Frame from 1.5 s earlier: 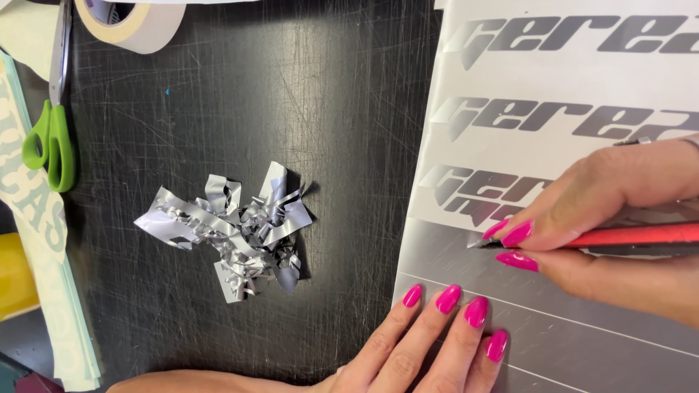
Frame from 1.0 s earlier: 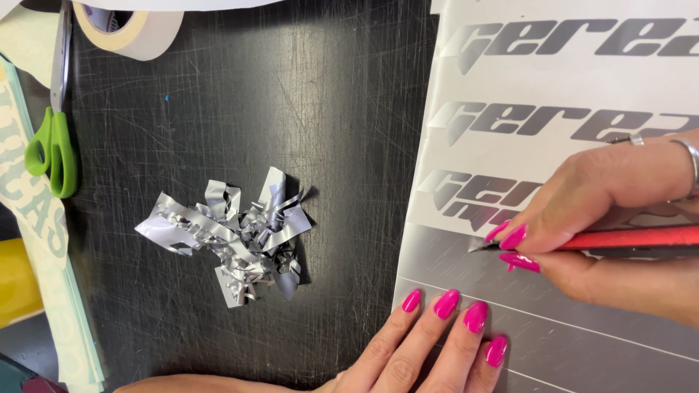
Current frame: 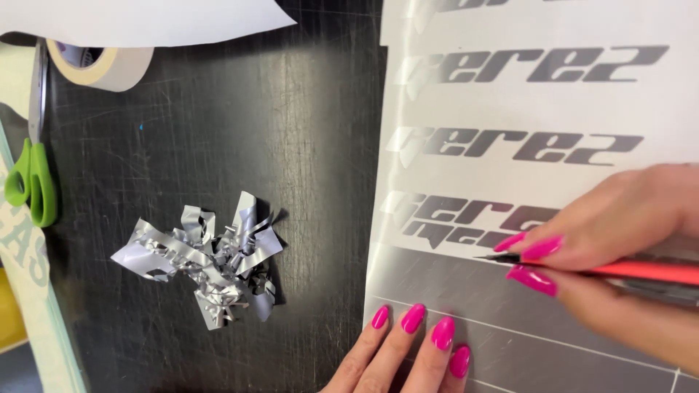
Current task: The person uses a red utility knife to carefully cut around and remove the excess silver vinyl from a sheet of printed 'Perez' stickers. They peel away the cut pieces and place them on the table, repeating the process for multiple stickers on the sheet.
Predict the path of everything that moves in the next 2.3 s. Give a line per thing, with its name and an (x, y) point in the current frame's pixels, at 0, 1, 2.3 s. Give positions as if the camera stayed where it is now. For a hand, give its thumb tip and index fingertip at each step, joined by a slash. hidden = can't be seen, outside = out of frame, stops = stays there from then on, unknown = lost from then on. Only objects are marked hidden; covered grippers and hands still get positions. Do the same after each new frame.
red utility knife: (617, 273) (615, 316) (646, 271)
left hand: (460, 350)/(451, 327) (470, 364)/(473, 350) (473, 369)/(476, 356)
right hand: (529, 262)/(488, 266) (550, 298)/(519, 266) (555, 218)/(520, 210)

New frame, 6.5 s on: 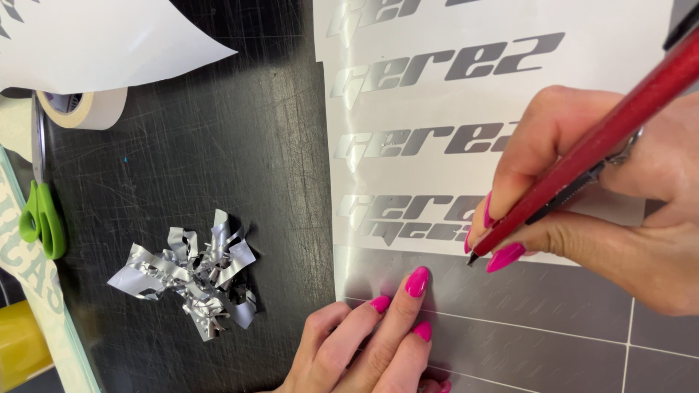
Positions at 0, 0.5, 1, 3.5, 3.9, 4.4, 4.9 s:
silver vinyl sticker sheet: (557, 295) (557, 295) (557, 295) (557, 295) (557, 295) outside outside
left hand: (430, 367)/(414, 336) (438, 377)/(416, 338) (412, 357)/(406, 351) outside/(420, 355) outside outside (648, 337)/(682, 288)

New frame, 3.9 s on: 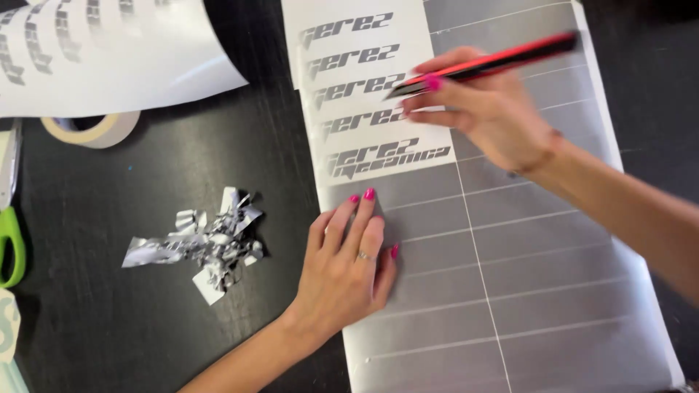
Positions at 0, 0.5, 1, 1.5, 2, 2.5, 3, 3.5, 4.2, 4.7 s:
red utility knife: (486, 66) (599, 115) (608, 104) (592, 94) (561, 114) (642, 91) (452, 244) (452, 261) (446, 260) (445, 257)
silver vinyl sticker sheet: (464, 196) (521, 218) (513, 196) stops
strip of excess silver vinyl: (395, 190) (395, 190) (395, 190) (395, 190) (395, 190) (486, 176) (488, 177) (488, 181) stops
left hand: (386, 242)/(378, 220) (457, 300)/(446, 261) (476, 174)/(478, 145) (482, 164)/(481, 139) (486, 149)/(479, 147) (484, 151)/(474, 162) (485, 160)/(477, 165) (489, 158)/(482, 163) stops
right hand: (433, 89)/(425, 76) (560, 125)/(581, 112) (558, 111)/(580, 110) (551, 99)/(572, 98) (551, 104)/(569, 105) (616, 100)/(621, 99) (479, 249)/(463, 225) (482, 260)/(458, 209) (473, 260)/(462, 232) (462, 252)/(465, 232)

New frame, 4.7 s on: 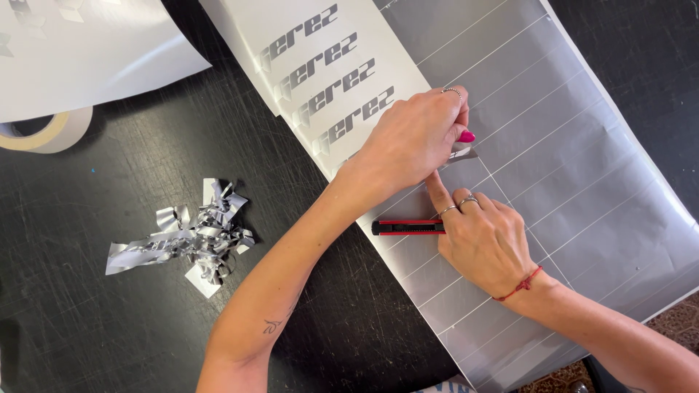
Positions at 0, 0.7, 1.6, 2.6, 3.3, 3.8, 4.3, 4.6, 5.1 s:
red utility knife: (426, 227) (424, 233) (433, 252) (475, 109) (515, 193) (462, 224) (459, 224) stops
strip of excess silver vinyl: (460, 154) (462, 160) (468, 171) (415, 188) (414, 188) (405, 191) (402, 197) (392, 205) (390, 226)
left hand: (455, 128)/(454, 136) (461, 138)/(457, 145) (460, 156)/(471, 138) (404, 217)/(427, 217) (392, 222)/(422, 222) (382, 220)/(415, 223) (375, 226)/(402, 228) (370, 238)/(393, 242) (382, 266)/(396, 270)
right hand: (441, 221)/(442, 201) (451, 210)/(447, 207) (466, 230)/(442, 217) (457, 127)/(454, 142) (527, 176)/(474, 141) (487, 183)/(432, 171) (486, 184)/(431, 171) stops

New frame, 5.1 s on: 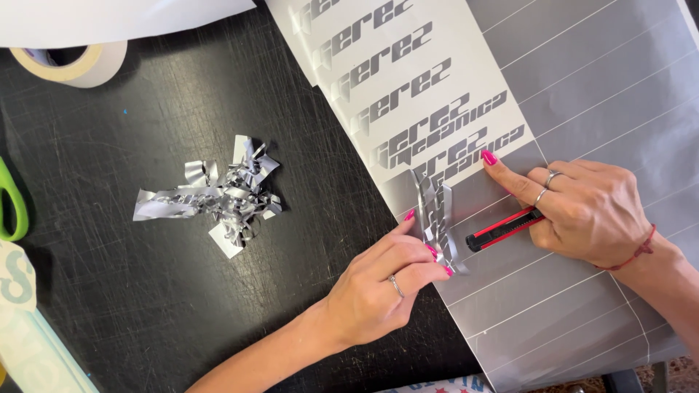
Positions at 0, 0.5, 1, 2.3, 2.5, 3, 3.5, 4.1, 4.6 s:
red utility knife: (509, 227) (509, 226) (510, 227) (448, 247) (446, 249) (444, 250) (417, 223) (640, 101) (628, 50)
silver vinyl sticker sheet: (533, 142) (533, 142) (533, 142) (533, 142) (533, 142) (533, 142) (517, 145) (533, 148) (533, 148)
strip of excess silver vinyl: (436, 218) (422, 245) (411, 261) (363, 239) (354, 243) (215, 184) hidden hidden hidden
left hand: (424, 263)/(442, 271) (412, 293)/(428, 302) (393, 309)/(410, 319) (358, 250)/(355, 253) (356, 253)/(351, 253) (230, 225)/(208, 188) (261, 263)/(205, 220) (390, 324)/(407, 279) (486, 284)/(493, 230)
right hand: (556, 192)/(489, 165) (556, 199)/(488, 165) (558, 202)/(488, 165) (471, 195)/(417, 180) (463, 195)/(417, 180) (455, 198)/(417, 181) (445, 184)/(404, 155) (650, 78)/(604, 98) (610, 45)/(631, 39)

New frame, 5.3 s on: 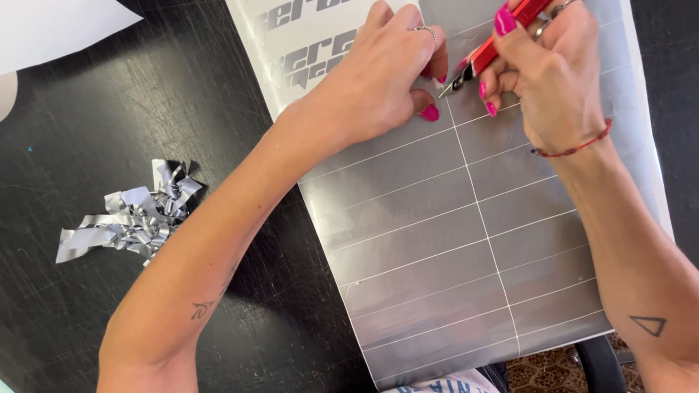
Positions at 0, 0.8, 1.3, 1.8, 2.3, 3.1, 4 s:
red utility knife: (500, 42) (503, 38) (551, 22) (431, 216) (405, 206) (401, 212) outside
strip of excess silver vinyl: (393, 133) (393, 133) (446, 110) (443, 132) (452, 130) (450, 134) (412, 145)
left hand: (426, 103)/(430, 78) (423, 100)/(428, 76) (404, 82)/(424, 101) (422, 107)/(422, 90) (408, 97)/(437, 96) (412, 110)/(462, 82) (388, 159)/(404, 160)
right hand: (497, 19)/(510, 38) (506, 26)/(518, 31) (572, 11)/(559, 24) (465, 203)/(428, 157) (456, 202)/(407, 148) (463, 201)/(410, 162) (455, 45)/(462, 56)

